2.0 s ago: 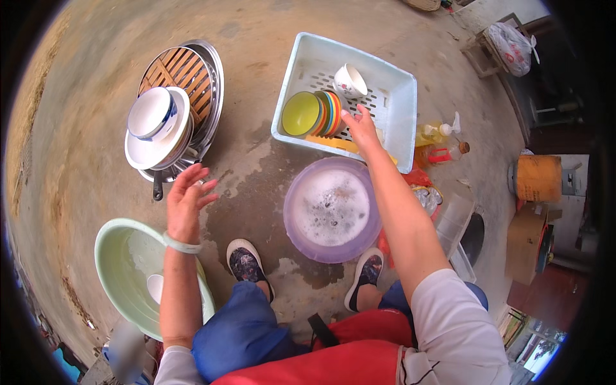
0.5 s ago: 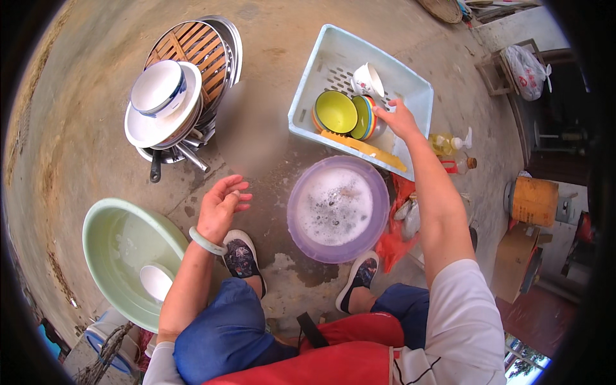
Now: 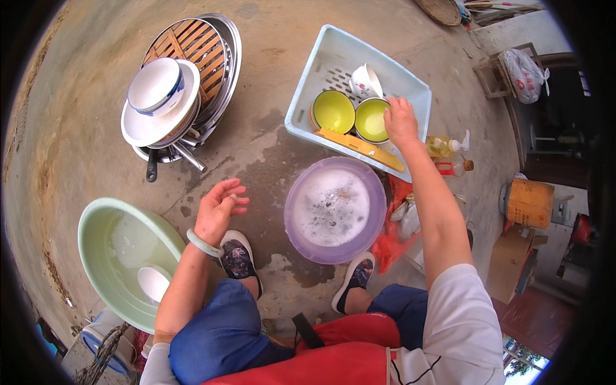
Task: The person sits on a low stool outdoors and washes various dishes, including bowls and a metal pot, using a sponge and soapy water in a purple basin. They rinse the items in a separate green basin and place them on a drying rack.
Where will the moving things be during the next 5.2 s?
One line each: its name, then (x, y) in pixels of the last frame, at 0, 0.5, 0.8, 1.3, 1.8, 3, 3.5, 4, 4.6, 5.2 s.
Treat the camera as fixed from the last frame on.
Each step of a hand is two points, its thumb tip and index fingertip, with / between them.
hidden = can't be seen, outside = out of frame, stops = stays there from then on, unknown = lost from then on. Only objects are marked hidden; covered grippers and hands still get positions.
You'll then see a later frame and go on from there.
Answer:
rainbow-striped bowl with green inside: (333, 113) (329, 112) (353, 105) (354, 217) hidden (331, 214) (330, 216) (333, 208) (338, 214) (335, 205)
rainbow-striped bowl with green inside: (372, 119) (388, 122) stops
gray dishcloth: hidden hidden hidden hidden hidden (344, 207) (329, 201) (321, 204) (327, 194) (325, 206)
left hand: (233, 197)/(238, 181) (237, 203)/(242, 188) (246, 204)/(251, 190) (287, 209)/(291, 201) (299, 209)/(298, 204) (312, 221)/(316, 202) (316, 224)/(320, 208) (316, 207)/(306, 190) (317, 217)/(318, 194) (311, 203)/(308, 187)
right hand: (384, 110)/(386, 101) (343, 124)/(341, 123) (369, 111)/(366, 98) (362, 195)/(362, 178) (344, 215)/(345, 206) (348, 203)/(346, 195) (318, 218)/(313, 216) (312, 216)/(308, 213) (339, 210)/(337, 206) (314, 228)/(317, 207)

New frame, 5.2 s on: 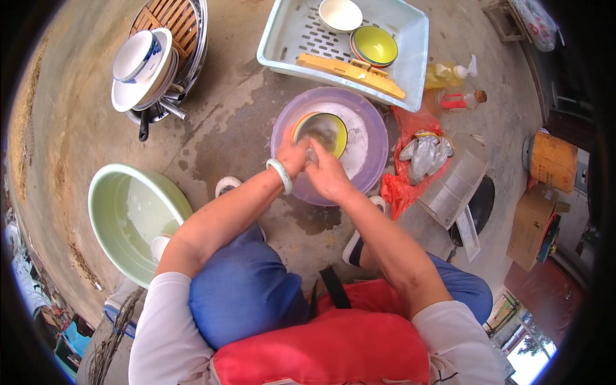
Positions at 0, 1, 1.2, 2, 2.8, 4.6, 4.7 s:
rainbow-striped bowl with green inside: (321, 136) (320, 140) (324, 134) (318, 142) (330, 137) (335, 147) (334, 146)
gray dishcloth: (319, 142) (326, 139) (317, 138) (321, 146) (335, 148) (339, 180) (339, 180)
left hand: (305, 140)/(303, 125) (306, 134)/(301, 125) (305, 136)/(306, 123) (306, 142)/(308, 128) (309, 147)/(310, 119) (314, 141)/(315, 127) (314, 141)/(316, 128)
right hand: (308, 166)/(311, 144) (334, 163)/(323, 150) (309, 161)/(308, 156) (324, 167)/(318, 156) (354, 167)/(347, 161) (343, 154)/(340, 144) (343, 154)/(341, 143)

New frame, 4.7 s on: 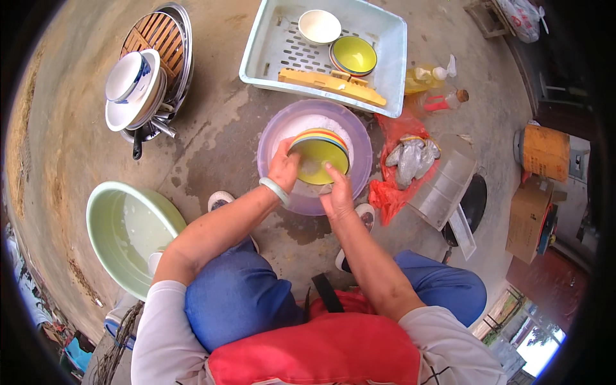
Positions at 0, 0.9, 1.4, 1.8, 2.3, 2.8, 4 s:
rainbow-striped bowl with green inside: (319, 157) (315, 154) (325, 147) (308, 141) (313, 146) (316, 138) (317, 140)
gray dishcloth: (324, 190) (345, 148) (357, 153) (320, 140) (342, 144) (347, 140) (344, 139)
left hand: (298, 153)/(300, 140) (287, 158)/(288, 140) (292, 147)/(295, 131) (290, 146)/(291, 130) (287, 153)/(286, 137) (288, 143)/(290, 121) (287, 145)/(292, 121)
right hand: (327, 163)/(325, 153) (324, 161)/(334, 133) (331, 158)/(343, 135) (314, 161)/(318, 128) (331, 159)/(336, 127) (328, 153)/(333, 122) (324, 156)/(332, 123)

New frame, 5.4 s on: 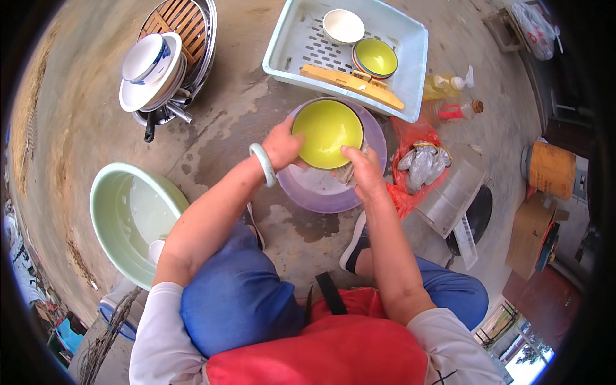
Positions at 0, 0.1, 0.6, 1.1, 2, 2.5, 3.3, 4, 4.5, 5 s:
rainbow-striped bowl with green inside: (327, 134) (324, 130) (324, 148) (128, 207) (160, 193) (130, 211) (153, 205) (136, 195) stops
rainbow-striped bowl with green inside: (374, 59) (374, 59) (374, 59) (374, 59) (374, 59) (374, 59) (374, 59) (375, 57) (373, 60) (346, 84)
gray dishcloth: (345, 172) (332, 174) (365, 161) (355, 164) (348, 165) (345, 168) (337, 160) (328, 174) stops
left hand: (307, 137)/(311, 124) (301, 136)/(302, 114) (305, 132)/(320, 108) (139, 214)/(135, 209) (169, 203)/(170, 197) (131, 228)/(116, 220) (144, 217)/(149, 218) (232, 141)/(234, 121) (252, 162)/(256, 147) (282, 150)/(289, 136)
right hand: (345, 146)/(338, 139) (334, 150)/(329, 143) (352, 170)/(355, 155) (342, 176)/(344, 159) (336, 178)/(337, 160) (334, 179)/(335, 162) (330, 170)/(331, 152) (374, 77)/(377, 70) (378, 64)/(382, 70) (359, 111)/(359, 112)

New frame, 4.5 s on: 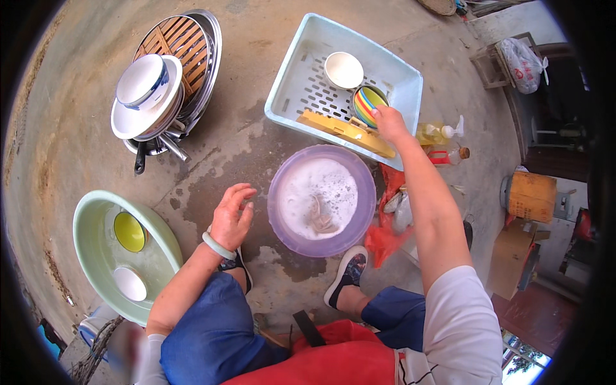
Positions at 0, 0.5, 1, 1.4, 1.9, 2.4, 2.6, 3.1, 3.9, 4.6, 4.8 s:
rainbow-striped bowl with green inside: (369, 105) (350, 138) (285, 180) (285, 188) (273, 192) (279, 191) (280, 190) (279, 190) (310, 198) (312, 208) (317, 210)
gray dishcloth: (320, 214) (320, 214) (320, 214) (320, 214) (320, 214) (320, 214) (320, 214) (320, 214) (309, 203) (301, 197) (300, 198)
left hand: (248, 206)/(253, 192) (281, 198)/(287, 183) (270, 202)/(273, 172) (272, 208)/(278, 173) (265, 209)/(278, 183) (265, 213)/(279, 189) (264, 211)/(279, 188) (270, 205)/(276, 181) (304, 212)/(301, 183) (302, 219)/(311, 203) (303, 220)/(313, 210)
right hand: (374, 110)/(376, 115) (360, 165)/(360, 165) (283, 225)/(273, 207) (308, 208)/(297, 195) (309, 213)/(293, 190) (284, 221)/(276, 204) (281, 213)/(274, 199) (328, 205)/(324, 193) (312, 206)/(318, 194) (315, 206)/(314, 203) (318, 205)/(315, 201)

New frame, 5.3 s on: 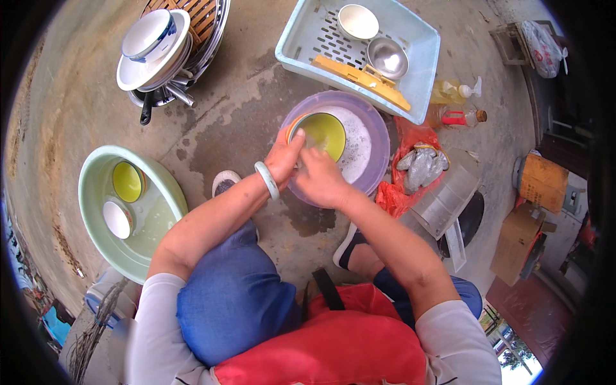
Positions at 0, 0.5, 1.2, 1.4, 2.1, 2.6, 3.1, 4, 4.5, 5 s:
rainbow-striped bowl with green inside: (318, 138) (319, 139) (318, 142) (321, 137) (324, 151) (324, 150) (325, 149) (335, 142) (330, 145) (366, 138)
gray dishcloth: (308, 146) (309, 144) (317, 146) (323, 135) (355, 136) (329, 144) (328, 126) (365, 136) (350, 126) (341, 166)
left hand: (301, 139)/(302, 126) (307, 143)/(313, 123) (304, 143)/(308, 123) (306, 138)/(308, 122) (310, 159)/(311, 142) (309, 154)/(315, 129) (304, 153)/(311, 130) (314, 148)/(308, 118) (304, 149)/(305, 132) (334, 138)/(334, 118)
right hand: (303, 172)/(300, 154) (308, 170)/(305, 160) (315, 172)/(305, 157) (333, 163)/(319, 151) (377, 147)/(365, 132) (327, 165)/(328, 135) (335, 151)/(333, 130) (351, 156)/(360, 135) (345, 151)/(354, 132) (350, 152)/(353, 142)

